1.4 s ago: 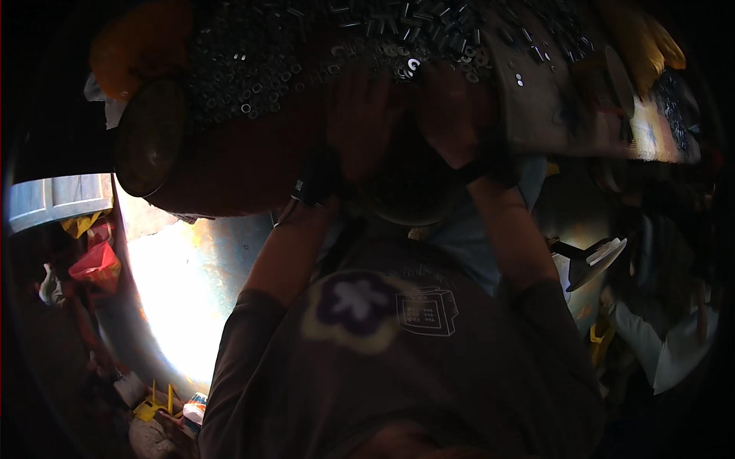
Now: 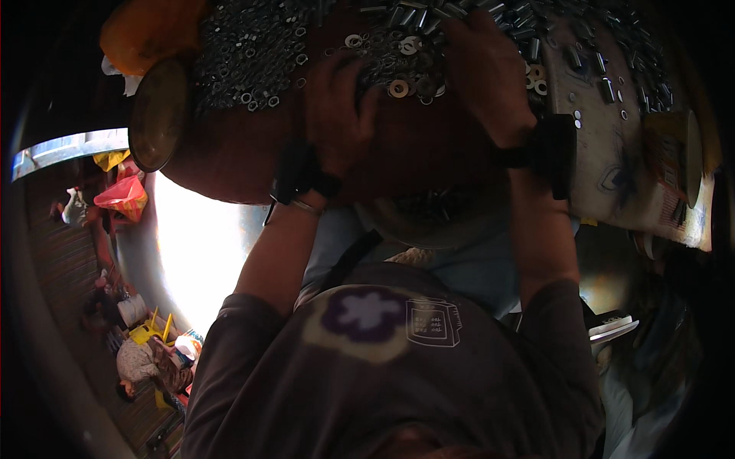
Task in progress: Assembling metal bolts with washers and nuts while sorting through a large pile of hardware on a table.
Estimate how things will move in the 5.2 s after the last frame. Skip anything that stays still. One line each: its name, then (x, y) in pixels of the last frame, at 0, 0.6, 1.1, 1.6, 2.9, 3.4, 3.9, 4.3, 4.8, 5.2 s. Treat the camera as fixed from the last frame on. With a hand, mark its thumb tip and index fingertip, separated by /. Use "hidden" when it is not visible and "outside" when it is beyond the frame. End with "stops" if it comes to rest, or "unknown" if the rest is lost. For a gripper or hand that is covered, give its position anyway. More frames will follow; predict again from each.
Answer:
bunch of steel bolts with sleeves: hidden hidden hidden hidden hidden hidden hidden (361, 15) (352, 7) (463, 30)
left hand: (374, 87)/(364, 60) (398, 86)/(407, 59) (418, 29)/(409, 12) (411, 26)/(396, 8) (355, 7)/(325, 4) (348, 10)/(326, 4) (351, 19)/(342, 6) (360, 26)/(359, 12) (341, 13)/(336, 9) (445, 41)/(449, 44)
right hand: (457, 48)/(457, 40) (424, 75)/(424, 65) (486, 32)/(481, 28) (550, 28)/(541, 21) (516, 32)/(507, 27) (509, 34)/(498, 28) (503, 34)/(491, 30) (502, 34)/(490, 32) (486, 35)/(474, 33) (459, 44)/(447, 44)

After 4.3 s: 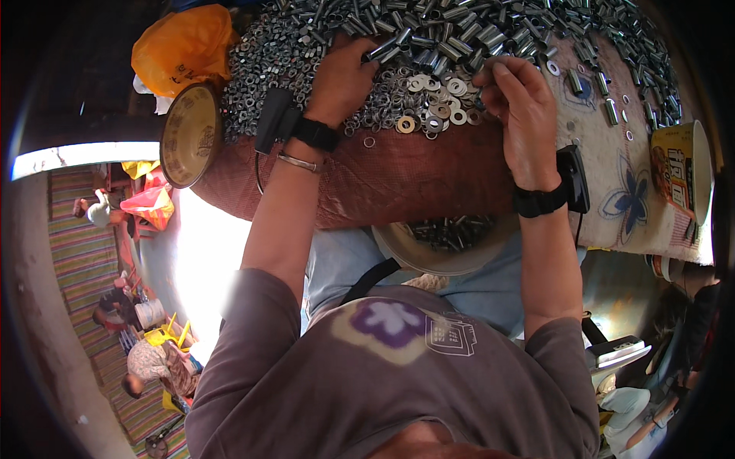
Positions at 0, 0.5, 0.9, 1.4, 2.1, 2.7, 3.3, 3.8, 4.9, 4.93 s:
bunch of steel bolts with sleeves: (377, 50) (367, 44) (464, 67) (476, 74) (415, 95) (417, 101) (415, 102) (393, 99) (379, 65) (380, 68)
left hand: (376, 62)/(375, 47) (357, 50)/(353, 46) (448, 79)/(453, 81) (400, 74)/(424, 67) (406, 84)/(429, 82) (414, 93)/(428, 86) (413, 102)/(432, 97) (408, 102)/(427, 99) (407, 64)/(409, 57) (411, 67)/(414, 60)
right hand: (503, 67)/(492, 66) (487, 70)/(477, 69) (459, 82)/(450, 82) (472, 76)/(463, 78) (435, 125)/(436, 122) (429, 121)/(443, 99) (424, 128)/(439, 111) (424, 119)/(450, 81) (464, 93)/(463, 82) (460, 95)/(460, 83)

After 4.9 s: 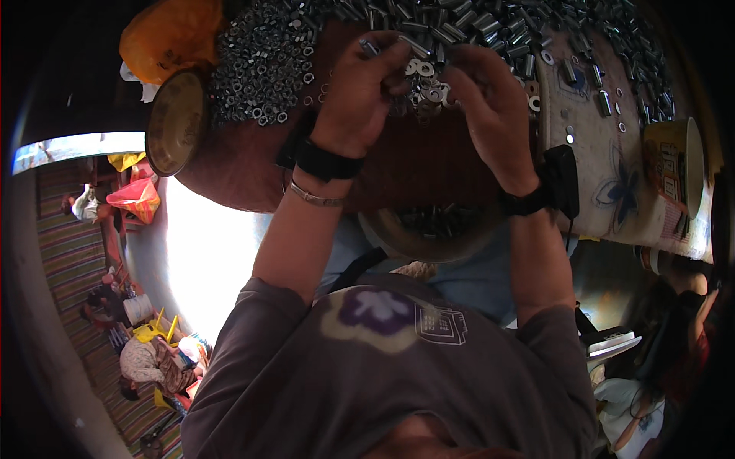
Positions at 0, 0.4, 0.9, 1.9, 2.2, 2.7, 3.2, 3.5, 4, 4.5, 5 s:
bunch of steel bolts with sleeves: (370, 47) (350, 50) (347, 44) (392, 58) (330, 36) (343, 31) (392, 99) (428, 137) (406, 190) (395, 206) (399, 202)
steel sleeve: (415, 46) (439, 65) (443, 75) (438, 89) (432, 87) (439, 84) hidden hidden hidden hidden hidden
steel bolt: hidden hidden hidden (438, 69) (427, 73) (427, 60) (468, 95) (477, 98) stops
short steel bolt: hidden hidden hidden hidden hidden (363, 59) (435, 100) (457, 138) hidden hidden hidden
left hand: (401, 46)/(404, 39) (379, 47)/(380, 40) (355, 48)/(344, 41) (409, 63)/(412, 56) (349, 38)/(348, 38) (370, 27)/(365, 29) (426, 101)/(427, 106) (462, 146)/(465, 144) (430, 196)/(429, 205) (418, 214)/(420, 221) (419, 207)/(420, 213)
right hand: (450, 74)/(450, 62) (447, 78)/(453, 67) (448, 84)/(454, 66) (451, 79)/(453, 63) (449, 80)/(451, 72) (454, 69)/(452, 64) (489, 105)/(495, 96) (473, 151)/(475, 142) (701, 175)/(707, 170) (610, 111)/(615, 103) (587, 65)/(595, 66)

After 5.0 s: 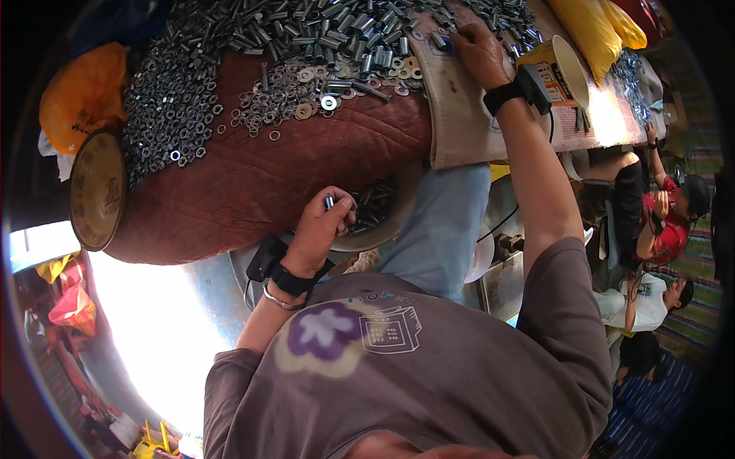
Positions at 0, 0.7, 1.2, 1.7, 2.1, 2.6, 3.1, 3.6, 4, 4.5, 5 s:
bunch of steel bolts with sleeves: (328, 203) (311, 191) (285, 179) (274, 177) (280, 185) (297, 189) (266, 171) (251, 155) (227, 155) stops
steel bolt: (370, 91) (370, 91) (370, 91) (368, 97) (340, 192) (311, 182) hidden hidden hidden hidden hidden
steel sleeve: hidden (365, 77) (316, 168) (306, 165) (319, 183) (325, 187) hidden hidden hidden hidden hidden
steel sleeve: hidden hidden hidden hidden hidden hidden hidden (272, 141) (255, 144) (256, 142) (255, 148)
left hand: (348, 200)/(351, 205) (333, 188)/(341, 183) (306, 170)/(316, 166) (295, 168)/(308, 158) (301, 177)/(312, 177) (315, 179)/(316, 186) (281, 168)/(287, 165) (270, 147)/(277, 140) (242, 147)/(248, 140) (246, 147)/(251, 138) (240, 151)/(247, 147)
right hand: (453, 34)/(461, 33) (368, 88)/(375, 78) (353, 141)/(353, 131) (382, 112)/(389, 108) (359, 204)/(362, 199) (327, 199)/(340, 187) (347, 84)/(348, 72) (280, 147)/(283, 137) (274, 70)/(284, 67) (272, 73)/(285, 66) (271, 131)/(276, 101)

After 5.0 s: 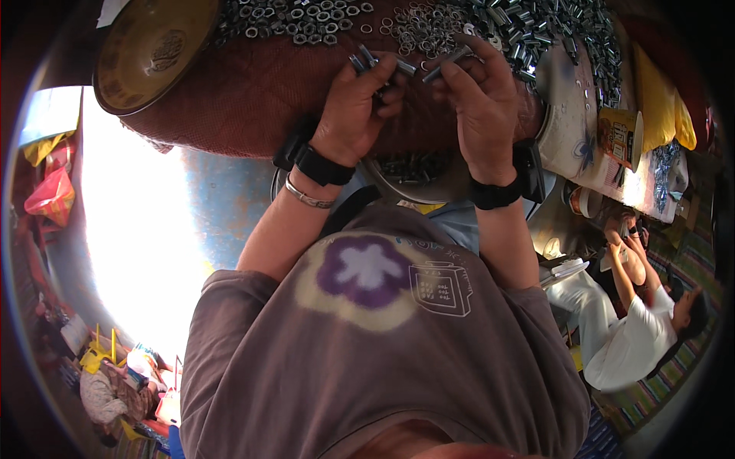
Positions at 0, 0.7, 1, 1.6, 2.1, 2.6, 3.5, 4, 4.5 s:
bunch of steel bolts with sleeves: (363, 60) (383, 89) (396, 95) (394, 88) (394, 78) (358, 56) (363, 61) (378, 80) (393, 113)
steel sleeve: (404, 67) (428, 102) (429, 109) hidden hidden hidden hidden hidden hidden
steel bolt: (446, 64) (439, 110) hidden hidden hidden hidden hidden hidden hidden
steel sleeve: hidden hidden hidden hidden (430, 85) (401, 63) (406, 60) (415, 85) (417, 111)
steel bolt: hidden hidden hidden hidden hidden hidden hidden (426, 90) (449, 119)
left hand: (387, 61)/(393, 60) (411, 92)/(412, 97) (417, 98)/(422, 106) (420, 94)/(412, 93) (428, 85)/(425, 81) (388, 57)/(384, 56) (400, 68)/(394, 57) (420, 96)/(411, 85) (430, 130)/(419, 117)
right hand: (450, 64)/(458, 39) (438, 113)/(437, 115) (425, 119)/(424, 129) (502, 52)/(514, 58) (435, 106)/(434, 105) (452, 1)/outside (455, 1)/(464, 6) (437, 93)/(439, 89) (475, 131)/(471, 125)

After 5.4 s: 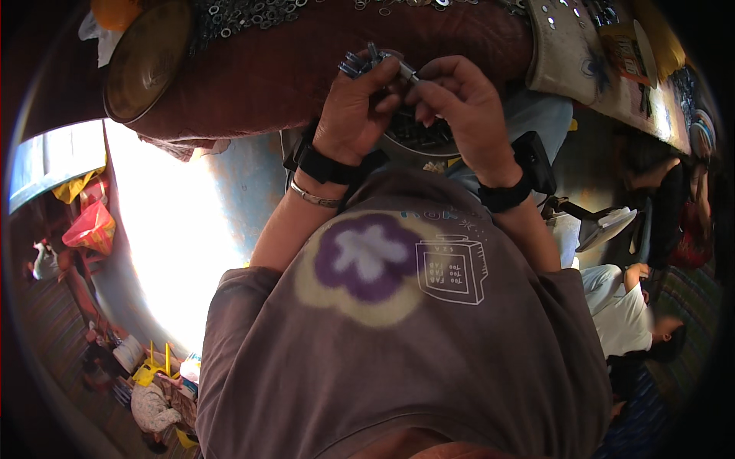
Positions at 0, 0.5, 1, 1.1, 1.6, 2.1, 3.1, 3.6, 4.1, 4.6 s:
bunch of steel bolts with sleeves: (358, 64) (379, 66) (369, 45) (364, 43) (350, 29) (326, 27) (328, 25) (347, 51) (356, 78) (361, 96)
steel sleeve: hidden hidden hidden hidden hidden (375, 19) (367, 14) (393, 43) (398, 69) (405, 79)
steel bolt: hidden hidden hidden hidden hidden hidden outside (417, 43) (425, 75) (431, 105)
left hand: (392, 62)/(392, 58) (396, 69)/(400, 64) (390, 50)/(392, 45) (388, 48)/(387, 43) (379, 34)/(378, 28) (357, 24)/(354, 22) (362, 24)/(356, 23) (382, 53)/(382, 49) (381, 76)/(396, 60) (390, 86)/(403, 78)
right hand: (423, 85)/(423, 80) (406, 92)/(423, 70) outside outside outside (393, 3)/outside outside (446, 35)/(438, 28) (461, 68)/(450, 59) (455, 120)/(454, 108)

